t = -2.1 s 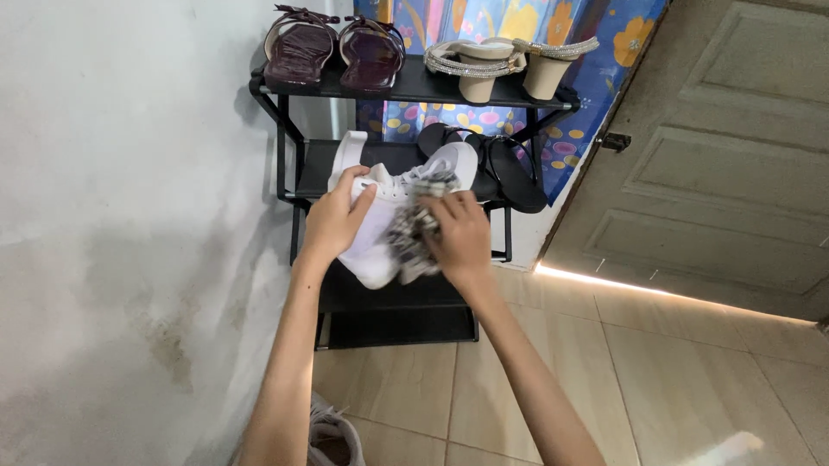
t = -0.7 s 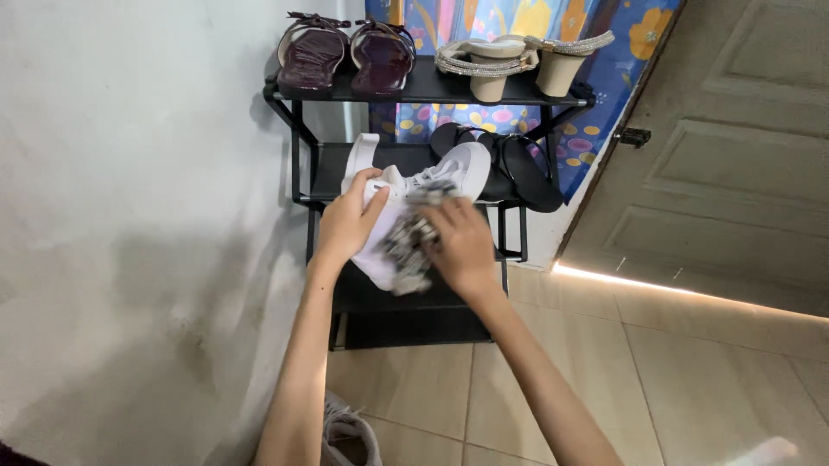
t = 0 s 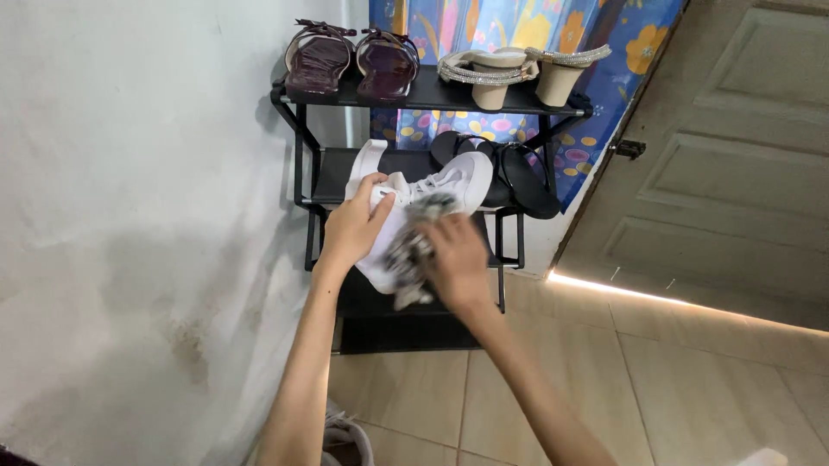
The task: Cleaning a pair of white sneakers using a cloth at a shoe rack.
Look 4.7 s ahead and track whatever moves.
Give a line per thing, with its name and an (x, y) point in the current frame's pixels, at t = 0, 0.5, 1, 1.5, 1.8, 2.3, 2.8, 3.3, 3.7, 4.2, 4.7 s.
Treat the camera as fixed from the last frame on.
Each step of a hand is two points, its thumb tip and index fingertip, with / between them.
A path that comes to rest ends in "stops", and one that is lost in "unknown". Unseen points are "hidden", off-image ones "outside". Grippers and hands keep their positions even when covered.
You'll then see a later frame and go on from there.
checkered cloth: (416, 250) (409, 261) (398, 264) (388, 267) (421, 241) (411, 249) (424, 247) (422, 247) (436, 231) (434, 218) (431, 228)
right hand: (424, 259)/(418, 223) (420, 268)/(413, 234) (416, 267)/(405, 235) (409, 275)/(400, 240) (431, 253)/(423, 214) (422, 258)/(413, 224) (433, 260)/(427, 222) (433, 251)/(426, 216) (444, 239)/(447, 195) (447, 224)/(439, 193) (445, 236)/(435, 206)

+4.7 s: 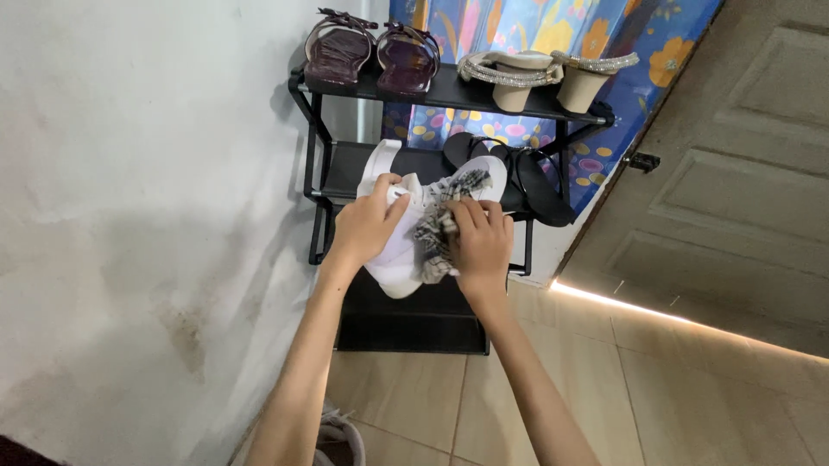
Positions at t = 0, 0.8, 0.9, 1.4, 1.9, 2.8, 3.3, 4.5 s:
checkered cloth: (443, 225) (405, 257) (413, 251) (413, 245) (426, 229) (418, 259) (404, 262) (404, 247)
left hand: (406, 197)/(396, 180) (400, 201)/(392, 183) (399, 205)/(392, 190) (398, 196)/(387, 170) (404, 182)/(388, 135) (411, 186)/(399, 146) (409, 183)/(383, 137) (402, 182)/(369, 136)
right hand: (456, 234)/(449, 203) (421, 268)/(411, 230) (434, 262)/(421, 225) (427, 258)/(417, 221) (436, 240)/(429, 202) (439, 261)/(424, 242) (426, 276)/(408, 242) (422, 261)/(412, 226)

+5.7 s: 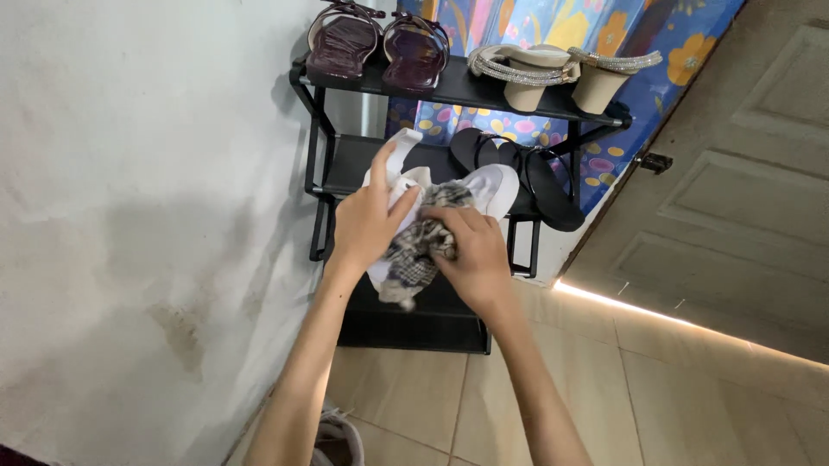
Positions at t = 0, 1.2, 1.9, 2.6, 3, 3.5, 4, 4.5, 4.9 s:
checkered cloth: (422, 245) (437, 237) (445, 233) (442, 248) (425, 247) (422, 250) (425, 255) (424, 248) (445, 238)
left hand: (416, 188)/(387, 141) (403, 183)/(373, 142) (413, 183)/(363, 148) (406, 179)/(355, 142) (407, 182)/(362, 142) (402, 178)/(355, 140) (408, 175)/(361, 134) (416, 175)/(371, 134) (424, 177)/(382, 131)
right hand: (440, 249)/(432, 211) (457, 240)/(445, 211) (457, 229)/(466, 183) (458, 245)/(434, 210) (448, 246)/(423, 203) (450, 256)/(421, 217) (452, 257)/(426, 219) (454, 249)/(430, 212) (468, 234)/(447, 196)

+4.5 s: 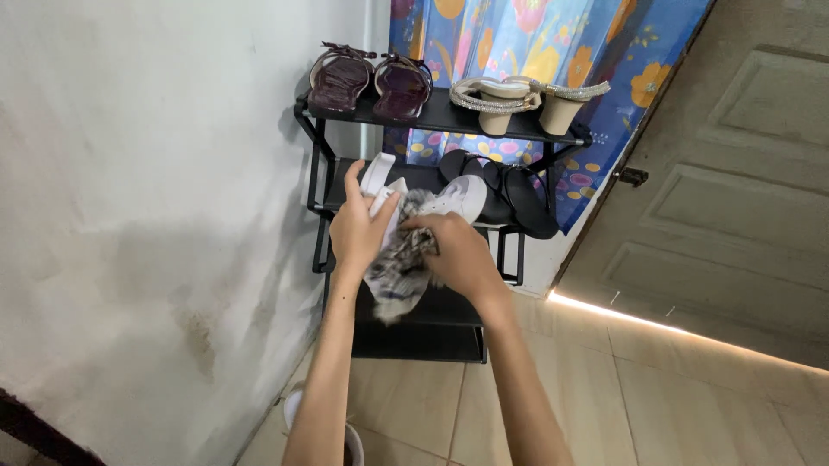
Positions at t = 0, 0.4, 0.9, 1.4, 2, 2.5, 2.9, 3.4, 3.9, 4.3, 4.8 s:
checkered cloth: (404, 256) (423, 248) (421, 251) (443, 229) (398, 265) (396, 272) (422, 253) (430, 252) (424, 251) (433, 240) (427, 253)
right hand: (430, 257)/(408, 225) (443, 244)/(423, 212) (441, 248)/(419, 215) (458, 230)/(444, 193) (426, 256)/(394, 227) (430, 264)/(397, 234) (441, 243)/(426, 220) (447, 240)/(436, 214) (444, 247)/(438, 224) (452, 235)/(436, 207) (448, 248)/(431, 223)

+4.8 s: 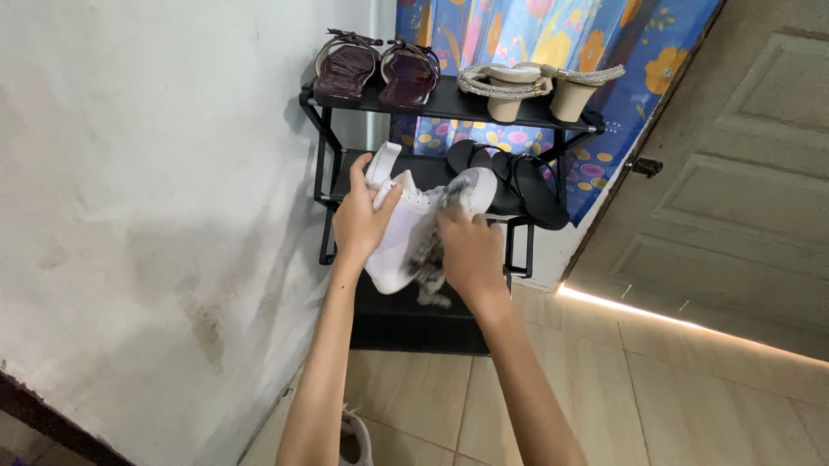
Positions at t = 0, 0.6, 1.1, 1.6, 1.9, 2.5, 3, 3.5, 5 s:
white sneaker: (420, 224) (423, 225) (430, 226) (429, 230) (428, 229) (423, 227) (424, 218) (428, 223) (440, 209)
checkered cloth: (437, 246) (433, 255) (448, 242) (451, 241) (429, 267) (420, 255) (389, 282) (415, 258) (448, 211)
left hand: (400, 187)/(364, 155) (404, 189)/(371, 154) (414, 190)/(380, 151) (421, 196)/(390, 153) (410, 195)/(383, 156) (402, 189)/(368, 159) (398, 185)/(365, 154) (410, 186)/(375, 149) (416, 174)/(386, 150)
right hand: (458, 241)/(441, 215) (450, 249)/(437, 218) (471, 236)/(455, 208) (473, 235)/(458, 214) (454, 257)/(421, 230) (450, 259)/(415, 225) (420, 284)/(389, 253) (426, 255)/(416, 201) (456, 219)/(442, 186)

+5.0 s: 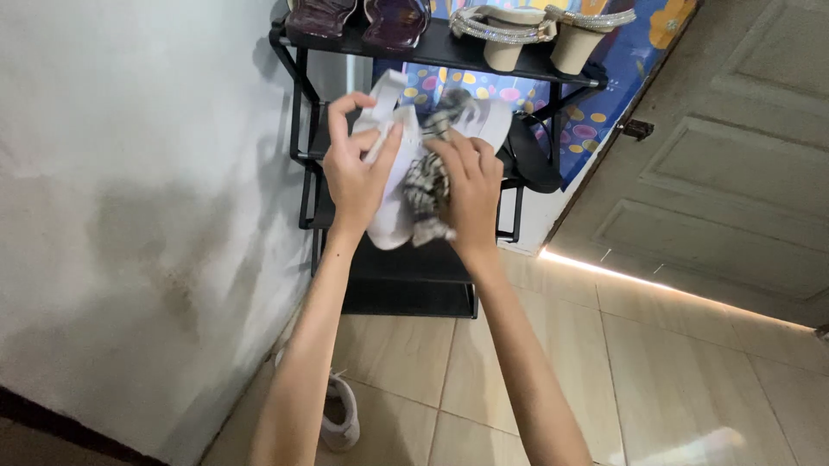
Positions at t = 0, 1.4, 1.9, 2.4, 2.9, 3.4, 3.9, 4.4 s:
white sneaker: (425, 168) (405, 173) (395, 176) (392, 173) (398, 170) (403, 171) (412, 181) (417, 184)
checkered cloth: (434, 171) (425, 187) (391, 205) (377, 224) (392, 213) (396, 203) (420, 199) (422, 199)
left hand: (398, 128)/(365, 99) (380, 132)/(346, 109) (364, 133)/(329, 113) (363, 132)/(327, 117) (360, 132)/(324, 120) (376, 134)/(339, 115) (400, 138)/(370, 116) (411, 151)/(388, 128)
right hand: (442, 180)/(428, 143) (443, 193)/(425, 147) (421, 210)/(388, 171) (413, 219)/(384, 182) (418, 201)/(394, 165) (421, 191)/(403, 154) (442, 195)/(432, 150) (447, 196)/(432, 156)

